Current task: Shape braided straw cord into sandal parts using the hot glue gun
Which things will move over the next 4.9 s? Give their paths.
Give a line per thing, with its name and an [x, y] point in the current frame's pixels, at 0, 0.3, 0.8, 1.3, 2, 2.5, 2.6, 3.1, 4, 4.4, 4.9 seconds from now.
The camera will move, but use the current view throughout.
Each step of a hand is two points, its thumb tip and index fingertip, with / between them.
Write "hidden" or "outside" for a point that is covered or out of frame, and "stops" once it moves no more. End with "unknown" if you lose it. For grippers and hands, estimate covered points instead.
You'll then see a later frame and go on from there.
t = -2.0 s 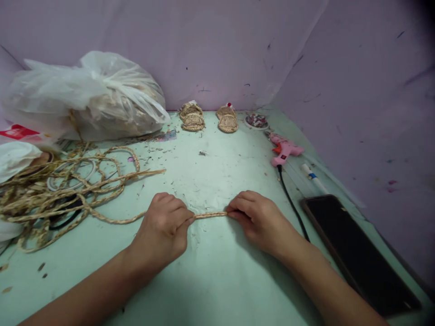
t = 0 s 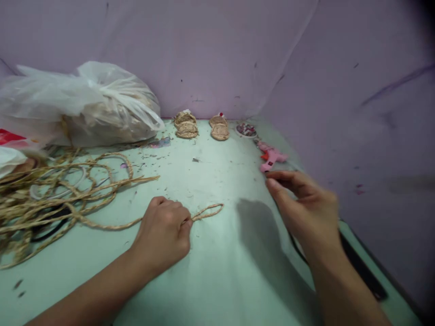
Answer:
braided straw cord: [198, 216] [198, 215] [199, 215] [194, 213] [194, 213] [195, 213] [194, 214] [191, 219] [193, 224] [192, 220] [184, 215]
left hand: [187, 220]/[186, 231] [189, 219]/[186, 231] [189, 218]/[186, 230] [182, 218]/[183, 229] [183, 217]/[183, 228] [182, 218]/[184, 227] [182, 218]/[184, 227] [185, 219]/[188, 229] [181, 223]/[181, 232] [187, 226]/[187, 232] [172, 213]/[161, 228]
right hand: [270, 182]/[266, 177] [314, 172]/[317, 177] [270, 158]/[277, 163] [255, 171]/[251, 171] [269, 160]/[266, 158] [269, 160]/[267, 159] [270, 159]/[267, 158] [196, 223]/[190, 230] [210, 221]/[212, 232] [206, 227]/[196, 227] [208, 220]/[208, 231]

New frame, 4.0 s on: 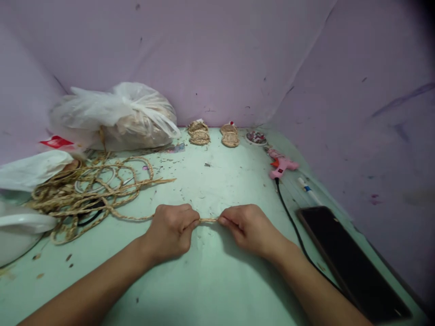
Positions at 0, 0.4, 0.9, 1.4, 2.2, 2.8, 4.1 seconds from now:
braided straw cord: [206, 221] [205, 218] [198, 213] [208, 216] [208, 222] [193, 192] [206, 202]
left hand: [196, 220]/[195, 228] [201, 222]/[201, 228] [188, 210]/[178, 222] [195, 216]/[204, 217] [202, 223]/[204, 228] [185, 199]/[187, 207] [200, 208]/[200, 218]
right hand: [221, 220]/[223, 230] [218, 225]/[209, 224] [219, 218]/[219, 228] [215, 220]/[218, 233] [215, 222]/[211, 229] [230, 152]/[229, 152] [247, 204]/[239, 198]

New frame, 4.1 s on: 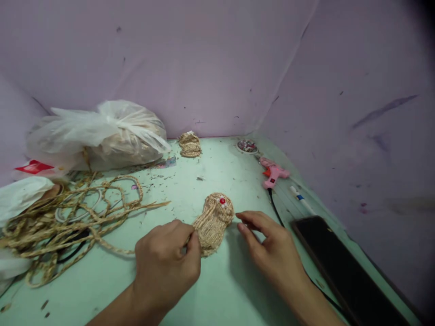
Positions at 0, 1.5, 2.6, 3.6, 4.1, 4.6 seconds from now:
braided straw cord: [198, 225] [202, 226] [209, 230] [187, 207] [184, 195] [188, 195]
small straw sandal with red bead: [213, 223] [215, 220] [216, 222] [212, 226] [223, 208] [214, 147]
left hand: [192, 234]/[193, 244] [192, 235]/[196, 243] [198, 237]/[198, 248] [178, 212]/[178, 219] [180, 204]/[181, 209] [183, 206]/[184, 214]
right hand: [242, 226]/[233, 218] [231, 204]/[224, 206] [232, 233]/[214, 220] [215, 232]/[231, 196] [226, 191]/[222, 168] [212, 140]/[212, 127]

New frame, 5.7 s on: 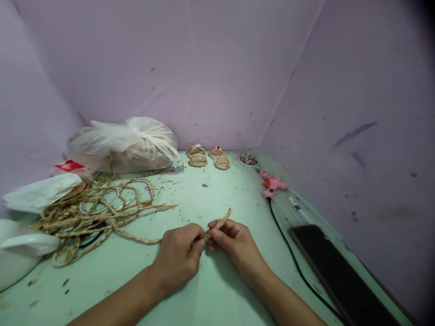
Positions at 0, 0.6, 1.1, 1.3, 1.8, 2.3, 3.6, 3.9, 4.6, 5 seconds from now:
braided straw cord: [208, 234] [211, 235] [209, 235] [210, 234] [211, 233] [210, 234] [210, 230] [211, 233] [210, 247] [206, 248]
right hand: [209, 229]/[208, 227] [211, 230]/[214, 233] [213, 224]/[215, 228] [212, 226]/[214, 229] [214, 225]/[216, 228] [215, 225]/[216, 227] [238, 209]/[237, 202] [237, 213]/[236, 206] [224, 243]/[216, 240] [215, 247]/[209, 249]

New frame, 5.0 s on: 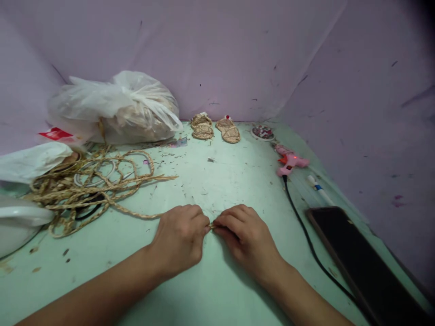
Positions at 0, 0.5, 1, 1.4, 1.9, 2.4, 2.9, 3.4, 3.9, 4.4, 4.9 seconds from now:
braided straw cord: [211, 226] [210, 226] [212, 226] [213, 221] [200, 213] [198, 211] [215, 221] [214, 226] [216, 228] [215, 230] [210, 227]
left hand: [206, 226]/[206, 232] [204, 226]/[210, 229] [205, 226]/[210, 230] [204, 222]/[207, 225] [188, 207]/[179, 217] [180, 204]/[178, 210] [206, 219]/[211, 218] [207, 222]/[207, 231] [208, 225]/[210, 230] [207, 227]/[204, 239] [192, 224]/[196, 230]
right hand: [220, 226]/[214, 227] [220, 224]/[213, 226] [222, 225]/[218, 228] [224, 223]/[218, 224] [229, 221]/[223, 222] [232, 220]/[226, 225] [226, 226]/[222, 232] [224, 233]/[218, 232] [224, 237]/[221, 232] [226, 233]/[228, 240] [229, 232]/[230, 239]

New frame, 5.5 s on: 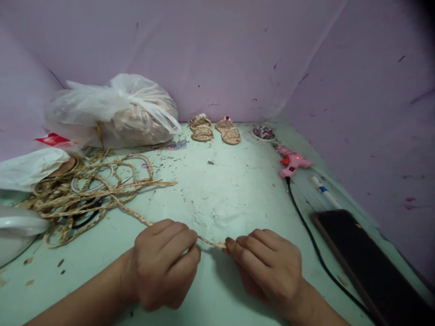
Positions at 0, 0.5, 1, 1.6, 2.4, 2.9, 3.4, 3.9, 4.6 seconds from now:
braided straw cord: [208, 242] [215, 236] [221, 237] [217, 232] [214, 233] [217, 231] [226, 232] [214, 233] [215, 234]
left hand: [190, 251]/[196, 255] [205, 234]/[214, 239] [208, 235]/[212, 239] [204, 231]/[208, 238] [204, 232]/[204, 243] [209, 234]/[207, 242] [209, 234]/[211, 242] [205, 234]/[205, 242] [206, 234]/[206, 241]
right hand: [233, 251]/[226, 248] [218, 242]/[218, 236] [233, 239]/[230, 222] [247, 234]/[242, 233] [231, 232]/[223, 228] [228, 211]/[230, 221] [187, 146]/[188, 152] [235, 238]/[223, 237] [238, 242]/[222, 241]

